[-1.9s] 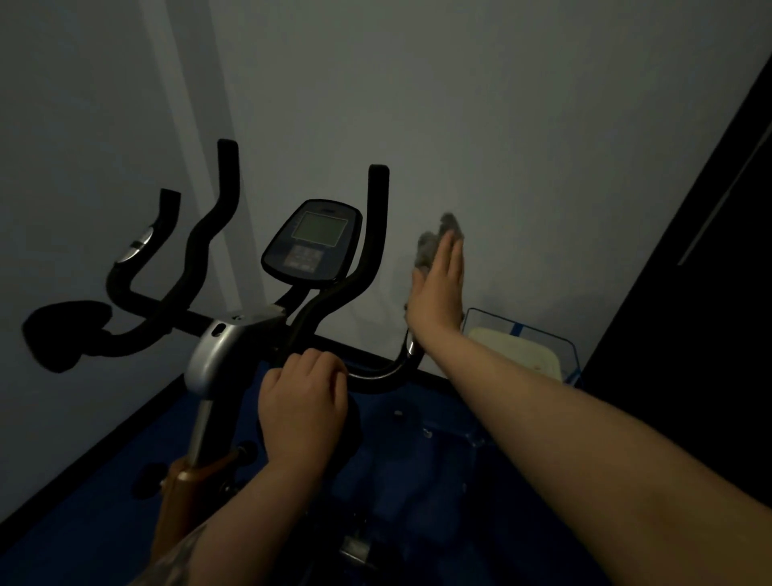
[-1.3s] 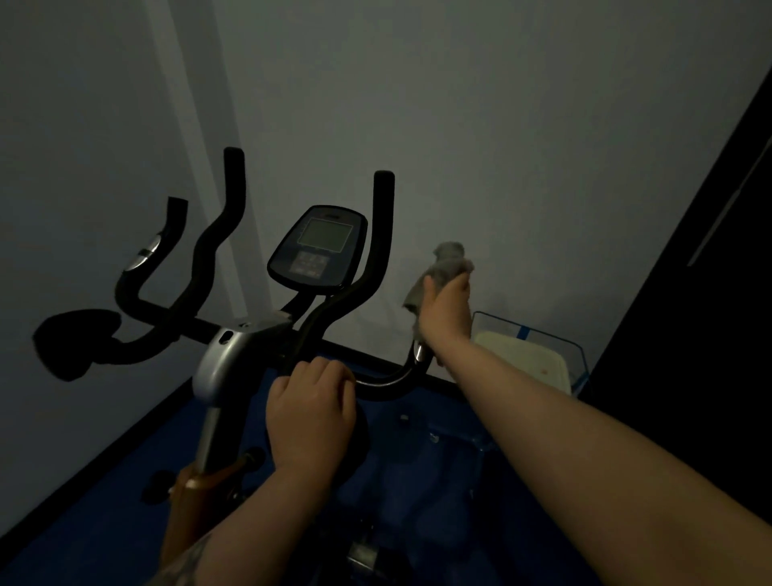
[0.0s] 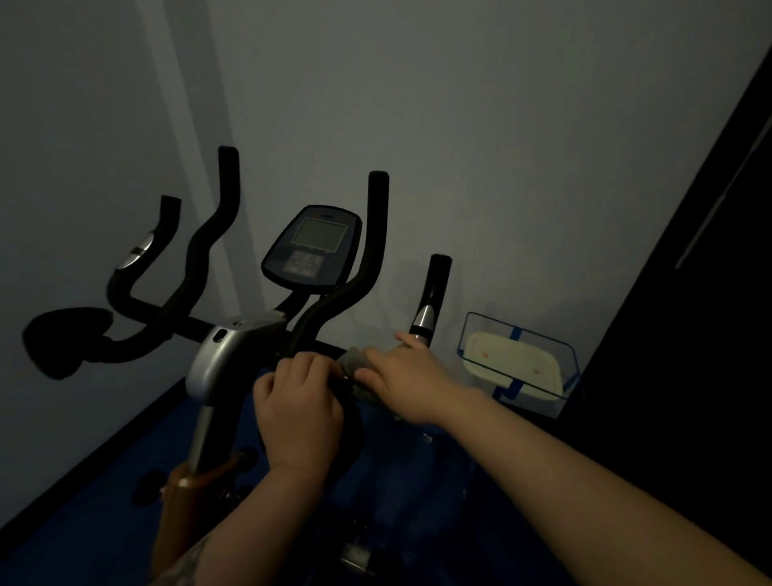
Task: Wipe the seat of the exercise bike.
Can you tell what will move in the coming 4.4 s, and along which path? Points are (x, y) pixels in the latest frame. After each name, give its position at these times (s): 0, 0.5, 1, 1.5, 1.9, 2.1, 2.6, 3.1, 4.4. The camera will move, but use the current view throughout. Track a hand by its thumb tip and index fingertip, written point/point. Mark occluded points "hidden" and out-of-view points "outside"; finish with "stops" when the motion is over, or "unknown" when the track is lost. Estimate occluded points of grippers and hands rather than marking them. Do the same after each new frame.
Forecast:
gray cleaning cloth: (356, 365) (332, 357) (338, 370) (394, 370) (404, 317) (412, 319) (422, 287) (408, 284) (331, 364)
left hand: (319, 386)/(330, 376) (311, 387)/(316, 378) (314, 396)/(320, 388) (327, 379)/(329, 383) (326, 381)/(329, 383) (326, 379)/(329, 382) (325, 379)/(330, 382) (317, 377)/(321, 382) (289, 381)/(287, 381)
right hand: (358, 363)/(370, 361) (330, 372)/(332, 355) (351, 387)/(326, 354) (402, 350)/(401, 329) (402, 313)/(445, 289) (393, 329)/(445, 305) (422, 282)/(457, 267) (408, 294)/(417, 274) (333, 388)/(330, 337)

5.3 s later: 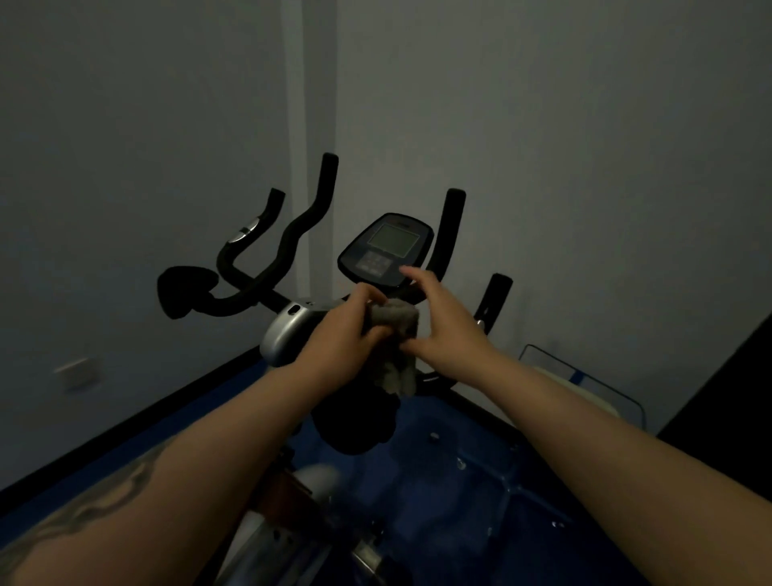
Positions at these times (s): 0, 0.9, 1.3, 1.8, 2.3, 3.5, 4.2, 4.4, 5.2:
gray cleaning cloth: (394, 338) (434, 326) (422, 370) (382, 364) (372, 355) (441, 366) (477, 300) (478, 304) (489, 310)
left hand: (390, 324)/(386, 300) (437, 361)/(446, 338) (367, 364)/(375, 356) (348, 361)/(355, 359) (337, 357)/(343, 360) (380, 358)/(372, 380) stops
right hand: (394, 341)/(397, 275) (423, 304)/(426, 306) (410, 382)/(408, 374) (392, 368)/(389, 350) (366, 363)/(376, 359) (428, 364)/(435, 360) (492, 284)/(506, 289) (471, 293)/(510, 271) (470, 308)/(475, 315)

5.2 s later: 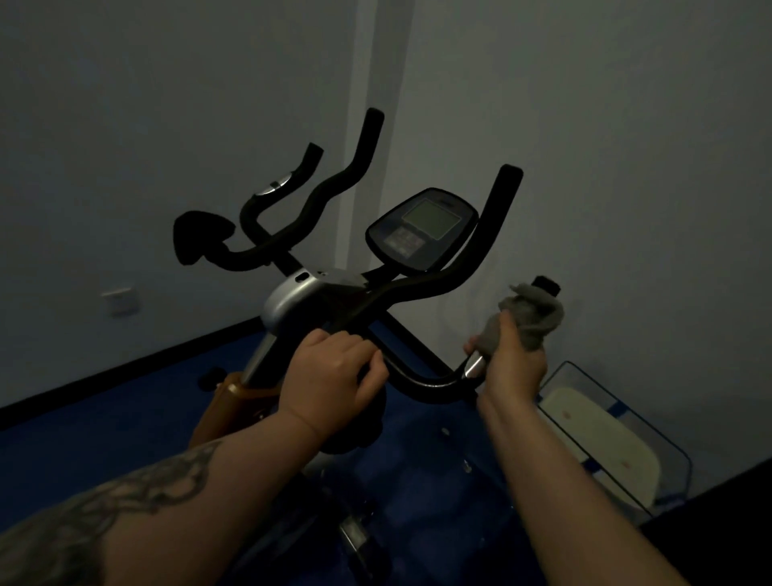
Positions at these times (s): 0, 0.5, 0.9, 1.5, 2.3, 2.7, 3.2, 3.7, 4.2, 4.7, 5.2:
gray cleaning cloth: (523, 318) (539, 254) (413, 345) (414, 365) (384, 350) (398, 364) (394, 365) (459, 365) (473, 363) (488, 354) (412, 391)
left hand: (373, 347)/(363, 370) (373, 345)/(362, 369) (374, 347)/(364, 368) (346, 334)/(344, 345) (342, 338)/(335, 361) (340, 335)/(333, 361) (340, 339)/(333, 367) stops
right hand: (501, 312)/(505, 321) (512, 270)/(537, 245) (409, 353)/(421, 353) (412, 341)/(416, 344) (378, 333)/(384, 353) (385, 335)/(386, 350) (391, 383)/(396, 363) (452, 329)/(448, 321) (464, 322)/(465, 349) (433, 374)/(430, 391) (417, 385)/(403, 348)

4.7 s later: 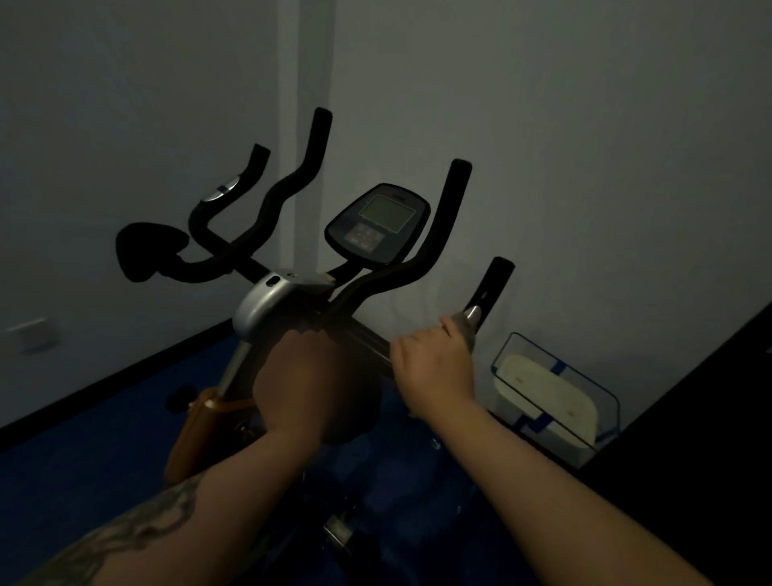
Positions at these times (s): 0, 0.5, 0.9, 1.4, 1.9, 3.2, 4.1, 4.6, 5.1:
gray cleaning cloth: (462, 331) (396, 376) (401, 373) (407, 368) (414, 364) (468, 270) (386, 346) (367, 341) (360, 326)
right hand: (414, 356)/(415, 372) (400, 370)/(382, 337) (355, 345)/(360, 344) (346, 345)/(354, 331) (414, 362)/(418, 347) (480, 273)/(474, 258) (392, 329)/(380, 327) (373, 356)/(362, 324) (359, 325)/(365, 338)

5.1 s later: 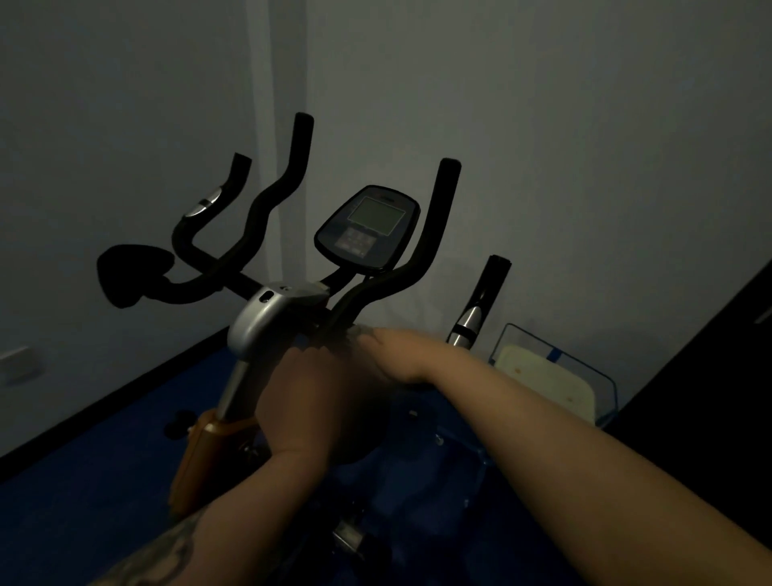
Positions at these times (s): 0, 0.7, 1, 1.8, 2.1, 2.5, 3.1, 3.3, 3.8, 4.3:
gray cleaning cloth: (361, 336) (383, 344) (345, 403) (324, 393) (331, 391) (335, 319) (324, 319) (323, 296) (375, 306) (361, 338)
left hand: (323, 352)/(323, 379) (288, 353)/(310, 385) (271, 377)/(316, 397) (266, 412)/(302, 405) (272, 406)/(317, 412) (289, 364)/(301, 380) (290, 349)/(292, 334) (308, 327)/(309, 316) (330, 312)/(338, 295) (334, 345)/(335, 344)
right hand: (359, 336)/(366, 347) (381, 309)/(371, 330) (344, 382)/(337, 357) (314, 387)/(318, 362) (323, 377)/(331, 366) (341, 315)/(324, 288) (321, 335)/(302, 326) (340, 306)/(323, 293) (379, 301)/(363, 287) (356, 352)/(364, 352)

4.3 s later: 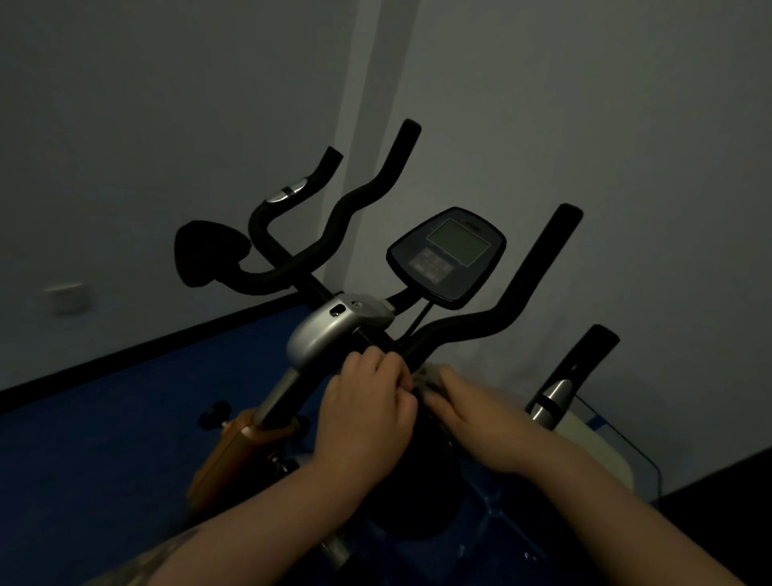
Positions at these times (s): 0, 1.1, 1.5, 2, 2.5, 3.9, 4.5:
gray cleaning cloth: (429, 382) (570, 367) (596, 317) (598, 319) (572, 358) (430, 408) (447, 418)
left hand: (404, 387)/(407, 388) (480, 415)/(477, 426) (478, 411)/(478, 423) (475, 410)/(474, 420) (473, 406)/(469, 417) (399, 403)/(395, 411) (398, 406)/(396, 419)
right hand: (422, 397)/(428, 398) (554, 391)/(587, 352) (614, 326)/(627, 302) (586, 307)/(602, 307) (589, 334)/(582, 342) (397, 392)/(396, 367) (444, 435)/(438, 384)

